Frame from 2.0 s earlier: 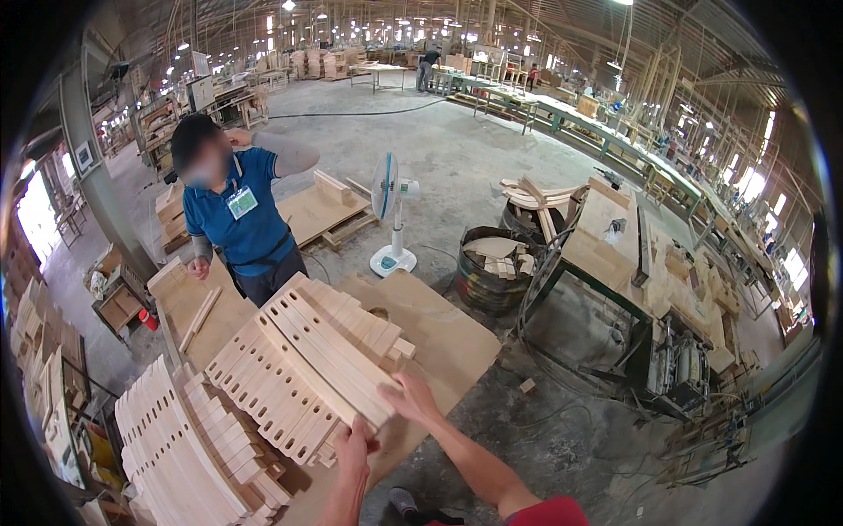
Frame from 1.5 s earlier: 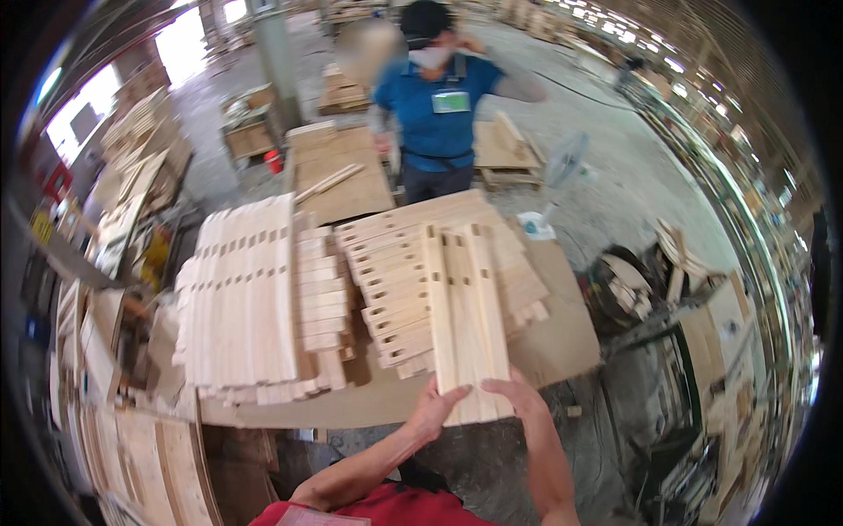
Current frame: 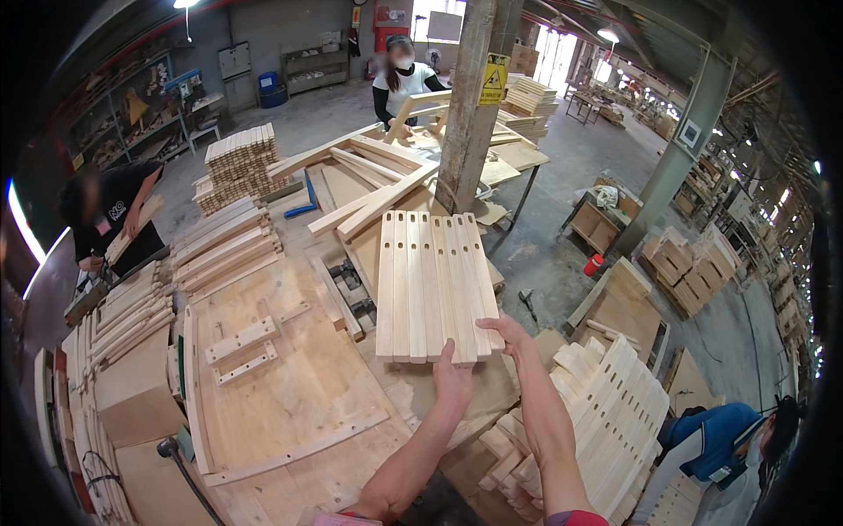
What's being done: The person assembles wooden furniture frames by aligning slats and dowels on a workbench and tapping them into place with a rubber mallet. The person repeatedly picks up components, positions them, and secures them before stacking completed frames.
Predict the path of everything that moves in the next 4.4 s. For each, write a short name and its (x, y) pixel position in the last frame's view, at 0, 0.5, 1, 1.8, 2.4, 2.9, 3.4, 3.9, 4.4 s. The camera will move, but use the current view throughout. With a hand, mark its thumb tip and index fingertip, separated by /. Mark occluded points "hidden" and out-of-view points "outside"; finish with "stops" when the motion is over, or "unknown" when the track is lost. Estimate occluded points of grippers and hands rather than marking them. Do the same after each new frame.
curved mortised side rail: hidden (508, 258) (361, 364) (316, 336) (292, 332) stops
wide wooden cross slat: hidden hidden hidden hidden (177, 263) (185, 264) (209, 315) (211, 322) (210, 327)
left hand: (448, 340)/(448, 331) (393, 433)/(396, 416) outside (190, 439)/(171, 421) (191, 436)/(175, 420) stops
right hand: (474, 322)/(465, 312) (487, 322)/(508, 314) (394, 474)/(399, 434) (320, 387)/(334, 367) (220, 298)/(214, 274) (201, 267)/(202, 253) (229, 324)/(217, 309) (216, 332)/(216, 322) (211, 327)/(222, 330)

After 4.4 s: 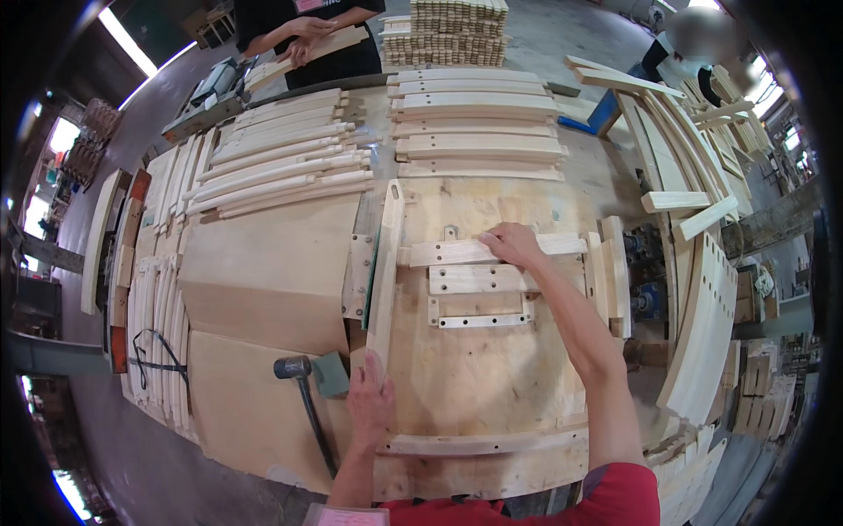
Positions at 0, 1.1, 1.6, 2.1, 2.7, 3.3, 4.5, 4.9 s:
curved mortised side rail: (598, 302) (598, 302) (598, 302) (598, 302) (598, 302) (598, 302) (602, 313) (601, 321)
curved mortised side rail: (383, 279) (385, 305) (379, 299) (385, 298) (388, 288) (377, 286) (394, 290) (394, 290)
thin wooden dowel rail: hidden (282, 221) (488, 330) (497, 311) (493, 308) (485, 305) (504, 301) (504, 301)
left hand: (388, 380)/(369, 351) (386, 391)/(367, 363) (386, 388)/(363, 358) (391, 388)/(369, 357) (390, 381)/(370, 351) (385, 378)/(367, 349) (528, 253)/(520, 232) (528, 253)/(519, 236)
right hand: (478, 239)/(486, 244) (390, 243)/(396, 231) (571, 375)/(565, 377) (484, 324)/(483, 313) (417, 325)/(413, 310) (413, 305)/(409, 283) (591, 363)/(612, 345) (594, 369)/(612, 350)

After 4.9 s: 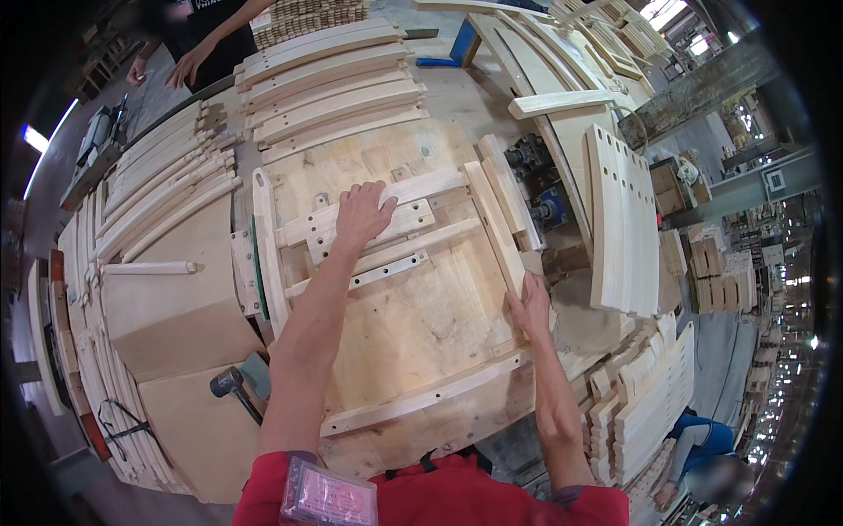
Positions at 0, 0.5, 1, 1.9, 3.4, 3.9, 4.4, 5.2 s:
curved mortised side rail: (499, 243) (494, 242) (497, 242) (490, 245) (478, 260) stops
wide wooden cross slat: (373, 204) (358, 200) (358, 200) (358, 200) (358, 200) (342, 227) (362, 211) (349, 212)
thin wooden dowel rail: (389, 254) (367, 255) (375, 254) (371, 254) (365, 269) stops
black rubber mallet: (238, 394) (238, 394) (238, 394) (238, 394) (238, 394) (227, 425) (239, 424) (221, 283)
left hand: (394, 199)/(382, 185) (446, 235)/(432, 208) (449, 241)/(434, 225) (447, 248)/(439, 224) (437, 252)/(424, 226) (249, 448)/(229, 443) (256, 442)/(256, 447) (219, 292)/(216, 301)
right hand: (509, 294)/(522, 269) (504, 297)/(520, 275) (509, 295)/(523, 271) (500, 304)/(514, 280) (485, 297)/(507, 273) (281, 258)/(292, 232) (307, 223)/(320, 210) (323, 219)/(329, 216)

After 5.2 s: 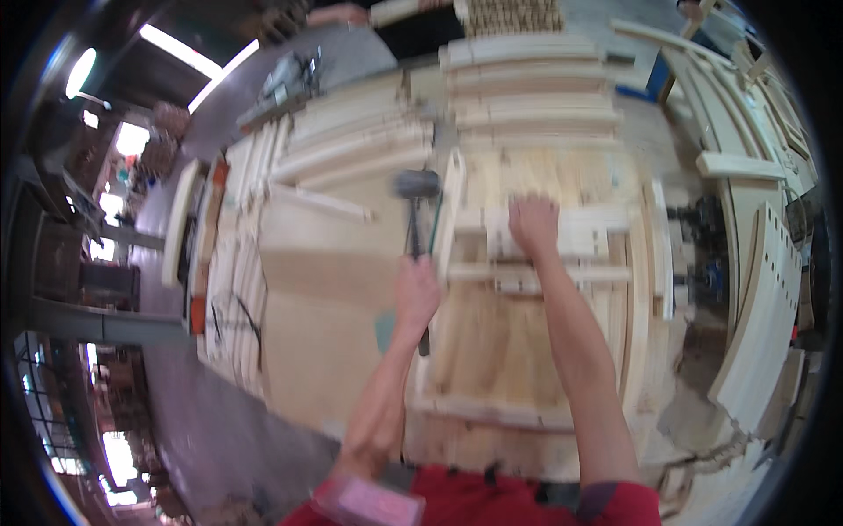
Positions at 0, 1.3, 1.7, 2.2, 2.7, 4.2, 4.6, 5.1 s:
curved mortised side rail: (639, 309) (639, 309) (639, 309) (639, 309) (639, 309) (639, 309) (658, 310) (804, 235)
curved mortised side rail: (443, 263) (443, 263) (443, 263) (443, 263) (443, 263) (440, 255) (456, 253) outside
wide wooden cross slat: (543, 218) (551, 221) (552, 214) (553, 218) (537, 220) (534, 219) (566, 225) hidden
thin wooden dowel rail: (537, 272) (537, 272) (537, 272) (537, 272) (537, 272) (537, 272) (557, 257) (710, 70)
black rubber mallet: (416, 230) (358, 215) (425, 183) (370, 262) (348, 353) (363, 353) stops
left hand: (417, 234)/(410, 241) (382, 277)/(377, 277) (428, 220)/(424, 234) (383, 300)/(383, 305) (360, 372)/(362, 380) (444, 343)/(420, 324) (449, 348)/(430, 328) (582, 206)/(536, 119)
right hand: (520, 214)/(526, 214) (528, 202)/(534, 205) (528, 200)/(533, 204) (524, 201)/(530, 204) (500, 215)/(523, 207) (532, 252)/(556, 231) (632, 387)/(659, 372) (769, 279)/(773, 268)

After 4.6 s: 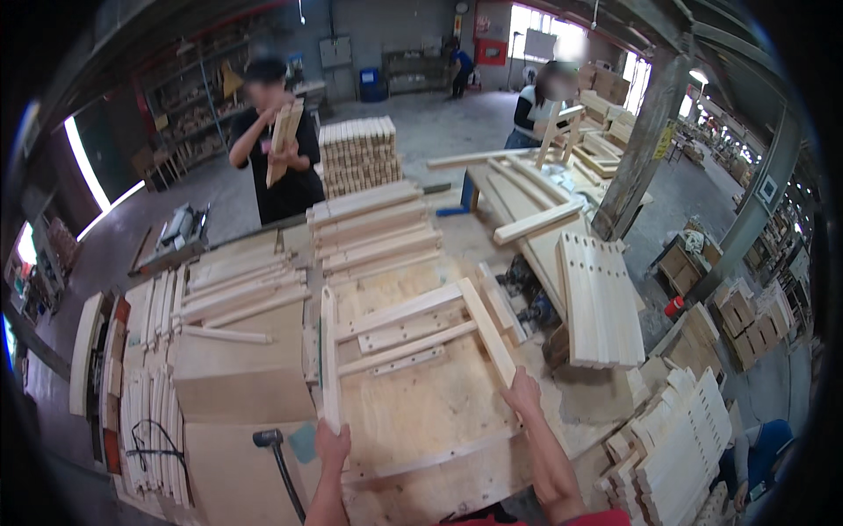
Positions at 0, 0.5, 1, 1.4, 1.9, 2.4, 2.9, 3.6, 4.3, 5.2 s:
curved mortised side rail: (491, 339) (571, 222) (571, 205) (541, 227) (541, 227) (541, 227) hidden hidden hidden hidden
curved mortised side rail: (331, 362) (385, 160) (481, 154) (473, 160) (473, 160) hidden hidden hidden hidden hidden
wide wooden cross slat: (399, 312) (501, 143) (548, 165) hidden hidden hidden hidden hidden hidden hidden
thin wooden dowel rail: (407, 348) (497, 170) (538, 175) hidden hidden hidden hidden hidden hidden hidden
black rubber mallet: (279, 460) (279, 460) (279, 460) (279, 460) (295, 465) (317, 457) stops
bunch of slotted slats: hidden hidden hidden hidden hidden (667, 422) (667, 422) (658, 429) (607, 482) (253, 498)
left hand: (350, 425)/(330, 417) (390, 274)/(360, 239) (402, 459)/(377, 444) (352, 495)/(326, 492) (316, 491)/(310, 492) (328, 476)/(315, 469) (600, 477)/(600, 459) (656, 473)/(654, 458) outside outside
right hand: (502, 392)/(517, 373) (544, 263)/(546, 257) (544, 206)/(553, 215) (633, 275)/(639, 268) (663, 373)/(666, 366) (578, 453)/(577, 454) outside (657, 498)/(646, 495) outside outside

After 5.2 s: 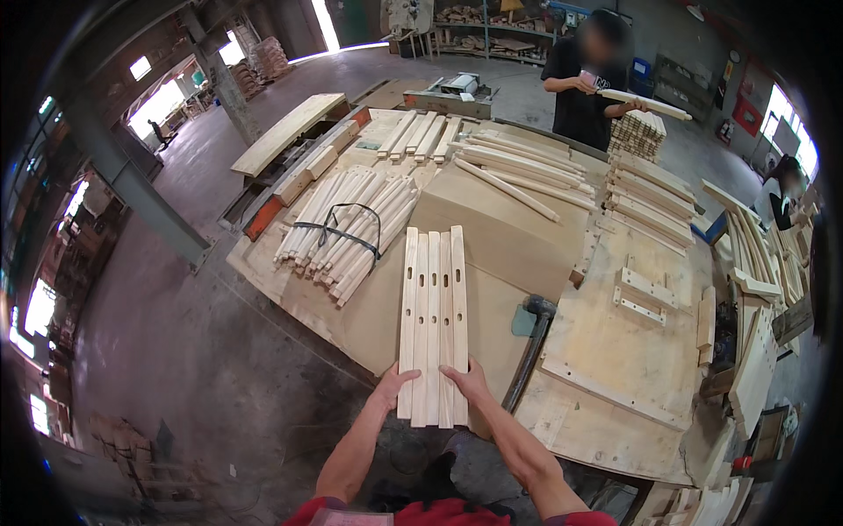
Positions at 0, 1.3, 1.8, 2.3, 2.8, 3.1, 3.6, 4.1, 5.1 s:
bunch of slotted slats: hidden hidden outside outside (538, 376) (493, 328) (489, 324) (487, 323) (489, 346)
left hand: (420, 368)/(418, 357) outside outside outside (519, 452)/(518, 433) (486, 388)/(484, 379) (471, 372)/(466, 384) (444, 369)/(439, 383) (569, 401)/(551, 387)

